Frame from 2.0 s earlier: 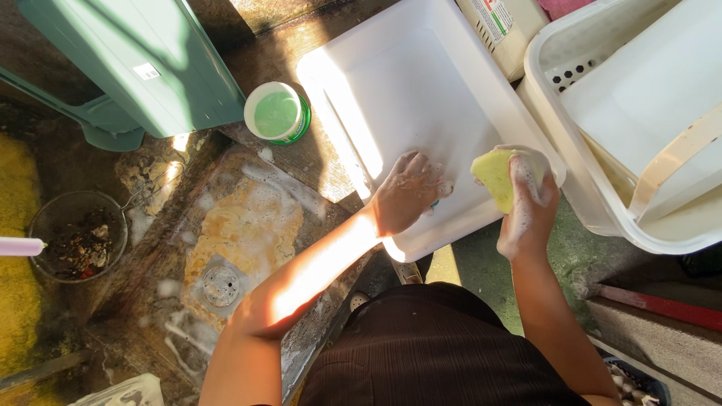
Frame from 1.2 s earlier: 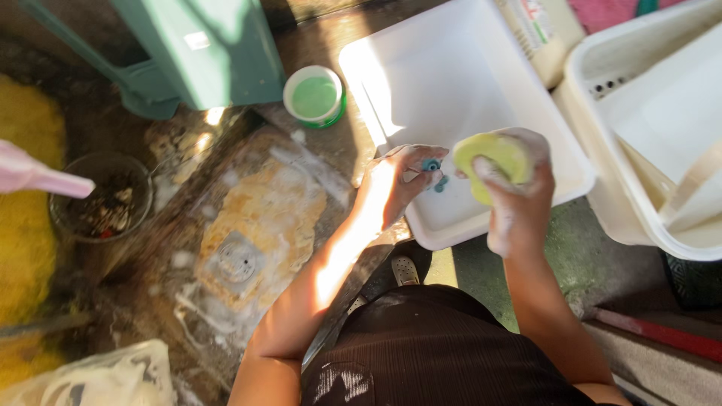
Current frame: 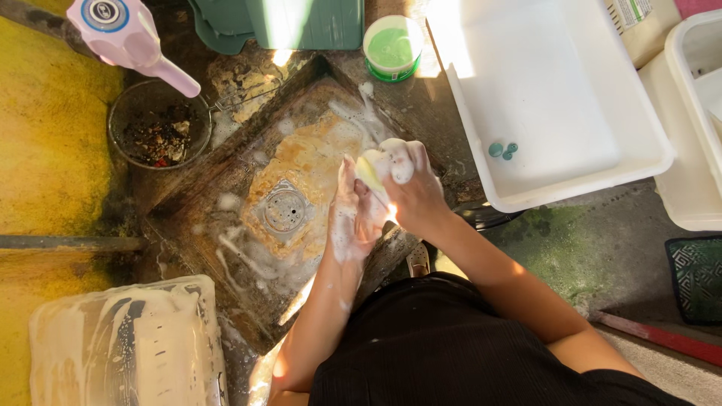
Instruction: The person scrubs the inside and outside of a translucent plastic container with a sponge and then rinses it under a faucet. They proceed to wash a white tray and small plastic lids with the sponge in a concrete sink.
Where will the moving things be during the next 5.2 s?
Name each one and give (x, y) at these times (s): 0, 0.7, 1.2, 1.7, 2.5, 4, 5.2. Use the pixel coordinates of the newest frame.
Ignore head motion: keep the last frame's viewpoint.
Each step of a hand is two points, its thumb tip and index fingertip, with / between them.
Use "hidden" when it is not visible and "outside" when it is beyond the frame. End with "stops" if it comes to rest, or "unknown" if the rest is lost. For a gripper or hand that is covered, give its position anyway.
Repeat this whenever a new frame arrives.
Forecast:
yellow-green round sponge: (371, 175) (505, 136) (526, 125) (502, 97) (474, 187) (322, 235) (298, 258)
larger teal plastic cap: (495, 150) (495, 150) (495, 150) (490, 99) hidden hidden hidden
left hand: (343, 164)/(378, 158) (414, 138)/(428, 143) (459, 157)/(461, 148) (423, 153)/(449, 146) (390, 163)/(395, 155) (301, 218)/(327, 218) (283, 295)/(290, 298)
right hand: (395, 184)/(381, 161) (484, 142)/(488, 124) (516, 128)/(523, 116) (489, 113)/(493, 97) (481, 188)/(457, 187) (309, 224)/(305, 212) (289, 241)/(277, 247)

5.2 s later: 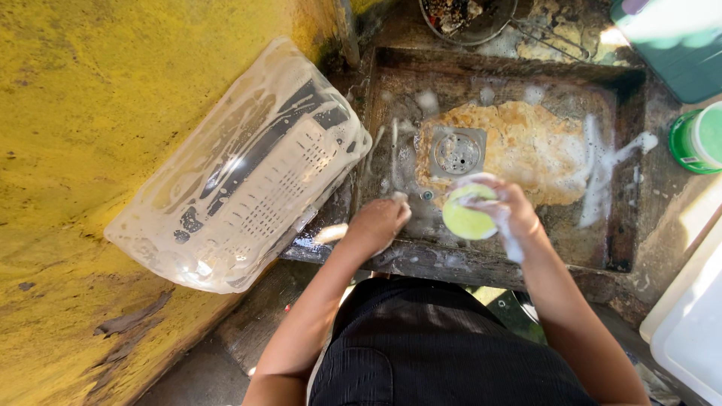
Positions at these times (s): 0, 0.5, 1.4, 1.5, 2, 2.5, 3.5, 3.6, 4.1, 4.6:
yellow-green round sponge: (469, 211) (504, 205) (437, 197) (429, 194) (405, 221) (372, 145) (386, 242) (369, 248) (365, 230) (366, 225)
translucent plastic container with perforated base: (239, 169) (239, 169) (239, 169) (239, 169) (239, 169) (239, 169) (275, 171) (273, 169) (281, 130) (298, 117)
left hand: (409, 212)/(403, 217) (432, 188)/(425, 182) (429, 191)/(425, 183) (418, 189)/(416, 179) (391, 192)/(391, 209) (251, 282)/(262, 280) (206, 294)/(223, 293) (217, 294)/(233, 292) (232, 257)/(237, 243) (203, 219)/(215, 207)
right hand: (483, 193)/(465, 185) (499, 192)/(502, 174) (441, 187)/(436, 173) (434, 189)/(429, 171) (412, 227)/(397, 204) (353, 146)/(346, 137) (363, 212)/(359, 218) (339, 224)/(336, 238) (352, 207)/(340, 215) (347, 198)/(338, 209)

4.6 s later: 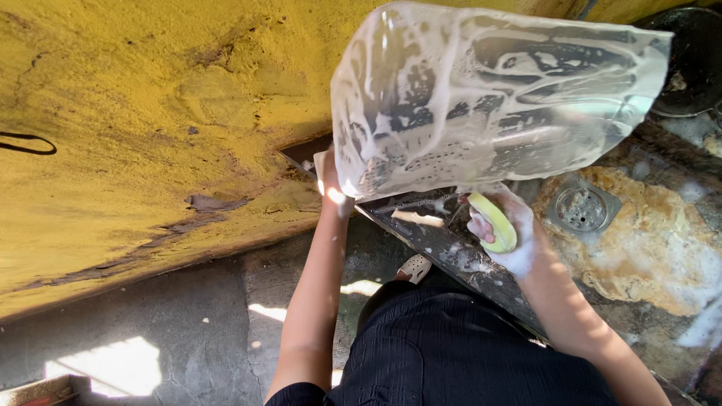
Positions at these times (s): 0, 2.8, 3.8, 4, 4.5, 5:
yellow-green round sponge: (493, 222) hidden (595, 297) (675, 306) (664, 299) (709, 319)
white rectangular plastic tray: hidden outside (614, 245) stops
translucent plastic container with perforated base: (479, 101) (386, 168) (369, 120) (380, 120) stops
left hand: (340, 137)/(355, 133) (314, 217)/(322, 217) (288, 174)/(295, 182) (442, 213)/(447, 219) (624, 254)/(615, 255) (668, 267)/(662, 261)
right hand: (491, 190)/(476, 195) outside (574, 311)/(585, 285) (661, 282)/(658, 270) (648, 272)/(659, 267) (695, 288)/(702, 285)

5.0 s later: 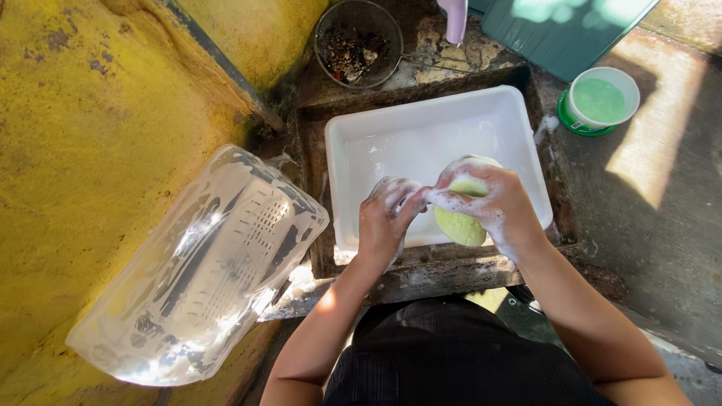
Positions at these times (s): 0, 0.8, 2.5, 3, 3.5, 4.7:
yellow-green round sponge: (463, 212) (482, 183) hidden hidden (561, 83) (508, 155)
white rectangular plastic tray: (435, 169) (435, 169) (435, 169) (435, 169) (433, 177) (439, 190)
right hand: (437, 202)/(441, 194) (477, 158)/(470, 150) (425, 177)/(422, 150) (450, 169)/(432, 156) (579, 88)/(569, 75) (512, 173)/(506, 145)

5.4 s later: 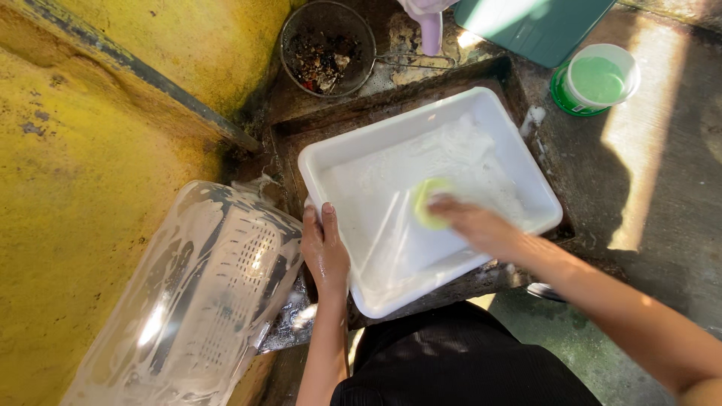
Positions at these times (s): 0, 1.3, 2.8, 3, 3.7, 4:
yellow-green round sponge: (432, 203) (454, 211) (433, 247) (501, 210) (514, 232) (416, 285)
white rectangular plastic tray: (429, 200) (429, 192) (437, 183) (433, 182) (432, 182) (444, 194)
left hand: (330, 207)/(329, 211) (327, 207)/(328, 207) (335, 194)/(339, 201) (335, 196)/(339, 198) (333, 190)/(337, 191) (341, 190)/(343, 190)
right hand: (454, 217)/(433, 200) (459, 220)/(439, 204) (443, 243)/(435, 242) (504, 219)/(496, 216) (523, 223)/(510, 223) (436, 277)/(424, 280)

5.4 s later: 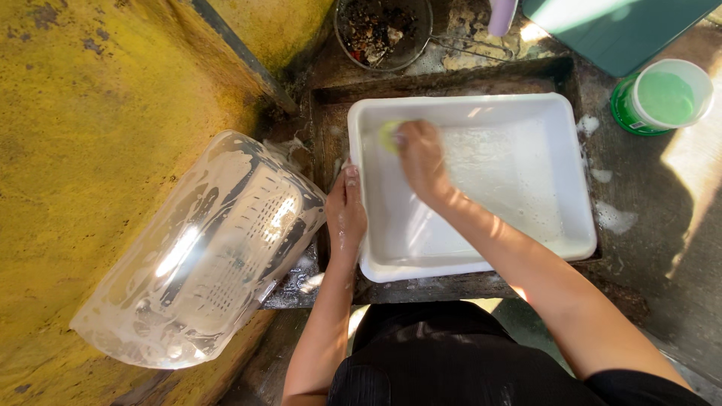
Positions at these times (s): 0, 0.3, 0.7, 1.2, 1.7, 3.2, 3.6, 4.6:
yellow-green round sponge: (391, 136) (385, 252) (376, 124) (534, 132) (558, 136) (487, 139) (519, 148) (392, 198)
white rectangular plastic tray: (470, 185) (471, 190) (476, 193) (470, 198) (480, 194) (474, 195) (478, 202) (480, 205)
left hand: (353, 174)/(357, 170) (351, 175)/(348, 170) (375, 194)/(357, 171) (376, 201)/(355, 170) (378, 199)/(359, 167) (376, 207)/(357, 178) (376, 213)/(357, 185) (379, 214)/(359, 186)
right hand: (408, 140)/(405, 141) (378, 249)/(369, 212) (387, 141)/(377, 140) (531, 149)/(526, 140) (561, 167)/(558, 156) (495, 155)/(492, 136) (509, 161)/(507, 154) (404, 223)/(390, 203)

